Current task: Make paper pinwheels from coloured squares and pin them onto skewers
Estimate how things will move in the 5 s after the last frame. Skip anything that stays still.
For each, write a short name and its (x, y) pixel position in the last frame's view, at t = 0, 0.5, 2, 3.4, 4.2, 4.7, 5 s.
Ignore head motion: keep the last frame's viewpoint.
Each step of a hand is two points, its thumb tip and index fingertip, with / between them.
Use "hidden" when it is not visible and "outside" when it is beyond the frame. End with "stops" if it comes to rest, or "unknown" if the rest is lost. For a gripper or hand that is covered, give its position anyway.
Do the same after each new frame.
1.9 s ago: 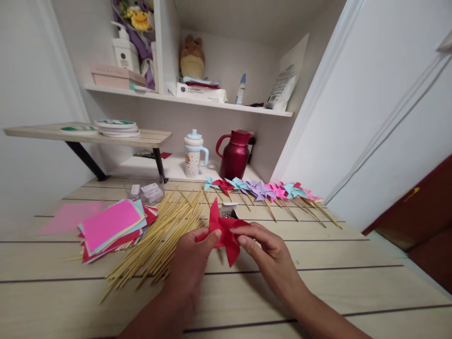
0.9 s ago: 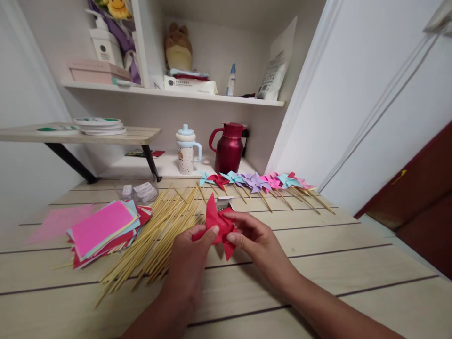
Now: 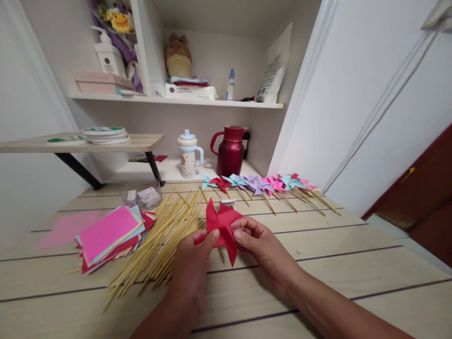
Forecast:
red folded paper pinwheel: (222, 228) hidden (218, 217) (222, 227) (228, 226) stops
right hand: (233, 233)/(234, 229) (236, 231)/(240, 221) (250, 211)/(245, 218) (233, 237)/(230, 225) (242, 224)/(243, 225) (236, 228)/(229, 224) (236, 234)/(233, 234)

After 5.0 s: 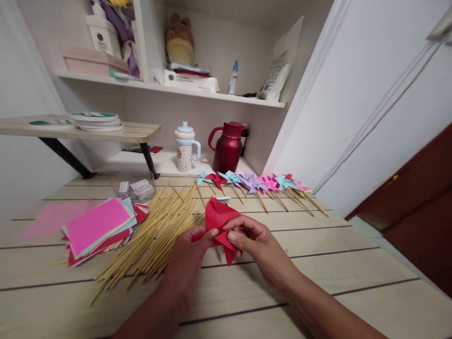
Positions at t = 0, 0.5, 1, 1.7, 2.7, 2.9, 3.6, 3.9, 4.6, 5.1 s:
left hand: (219, 229)/(219, 231) (221, 230)/(220, 232) (220, 229)/(217, 229) (222, 232)/(222, 234) (221, 230)/(222, 231) (220, 229)/(222, 233) (224, 232)/(224, 236) (226, 232)/(224, 235) (226, 235)/(225, 238) (227, 236)/(224, 237)
right hand: (230, 233)/(226, 232) (228, 235)/(234, 236) (236, 220)/(225, 229) (227, 235)/(226, 227) (231, 232)/(220, 234) (237, 224)/(225, 232) (231, 237)/(233, 236) (231, 237)/(230, 231) (231, 234)/(238, 240) (231, 232)/(238, 238)

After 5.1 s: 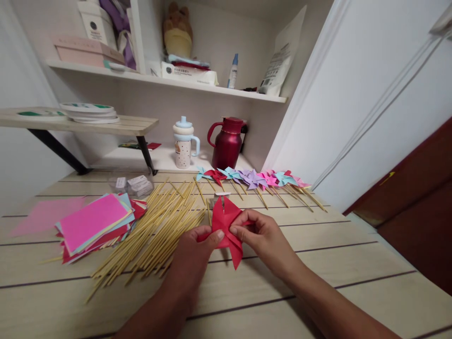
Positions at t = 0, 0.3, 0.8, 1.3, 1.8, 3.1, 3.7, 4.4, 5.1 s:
left hand: (227, 231)/(224, 232) (227, 231)/(226, 232) (228, 232)/(226, 233) (230, 234)/(230, 237) (229, 230)/(236, 232) (231, 232)/(232, 233) (227, 231)/(230, 232) (226, 230)/(229, 230) (225, 231)/(227, 234)
right hand: (232, 227)/(238, 233) (231, 227)/(237, 233) (233, 229)/(239, 233) (230, 231)/(240, 235) (233, 225)/(235, 229) (238, 225)/(229, 228) (240, 223)/(231, 229) (249, 221)/(233, 226) (236, 229)/(228, 234)

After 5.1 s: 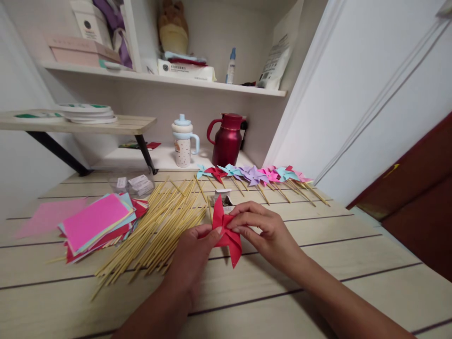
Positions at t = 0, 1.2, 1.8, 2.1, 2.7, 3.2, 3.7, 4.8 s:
red folded paper pinwheel: (225, 232) (221, 223) (225, 225) (227, 226) (229, 225) (232, 224) (229, 226) (223, 223)
left hand: (226, 227)/(228, 230) (223, 222)/(226, 228) (225, 223)/(226, 231) (227, 224)/(227, 233) (223, 216)/(229, 221) (229, 219)/(223, 215) (226, 225)/(225, 229) (220, 220)/(221, 224)
right hand: (237, 225)/(229, 230) (246, 208)/(248, 184) (229, 223)/(226, 211) (229, 220)/(230, 227) (231, 222)/(241, 227) (234, 222)/(241, 225) (230, 224)/(235, 228) (232, 217)/(230, 202)

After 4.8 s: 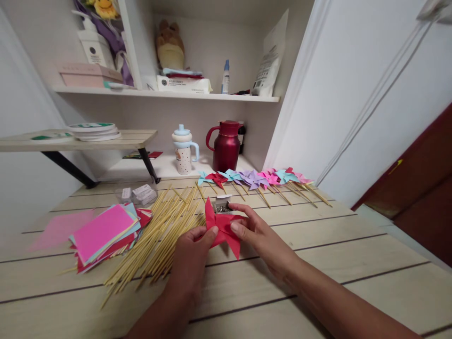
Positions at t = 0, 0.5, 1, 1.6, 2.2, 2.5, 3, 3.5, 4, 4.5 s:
red folded paper pinwheel: (224, 229) (230, 235) (229, 234) (229, 233) (225, 239) (224, 238) (230, 228) (228, 226) (230, 231) (237, 215)
left hand: (221, 226)/(222, 230) (228, 234)/(228, 239) (226, 232)/(224, 236) (216, 219)/(226, 220) (220, 224)/(226, 231) (217, 222)/(224, 229) (218, 217)/(218, 215) (220, 226)/(218, 222) (222, 225)/(218, 219) (200, 212)/(205, 209)
right hand: (232, 223)/(230, 208) (230, 221)/(232, 236) (228, 226)/(238, 236) (229, 228)/(237, 236) (226, 236)/(231, 239) (227, 234)/(229, 239) (233, 222)/(229, 225) (235, 220)/(233, 205) (244, 207)/(238, 214) (247, 205)/(252, 209)

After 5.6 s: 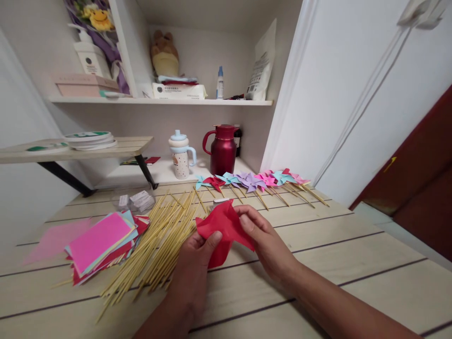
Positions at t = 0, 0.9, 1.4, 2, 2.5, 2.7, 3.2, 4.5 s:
red folded paper pinwheel: (223, 231) (223, 237) (229, 234) (228, 235) (229, 238) (229, 240) (220, 241) (218, 236)
left hand: (222, 229)/(224, 224) (224, 233)/(224, 232) (224, 226)/(232, 229) (223, 232)/(224, 237) (224, 232)/(227, 237) (227, 234)/(227, 232) (222, 236)/(221, 243) (217, 230)/(224, 228)
right hand: (240, 217)/(234, 214) (229, 235)/(232, 222) (231, 227)/(234, 231) (231, 226)/(230, 229) (230, 232)/(232, 231) (229, 234)/(231, 232) (234, 227)/(231, 204) (227, 241)/(228, 240)

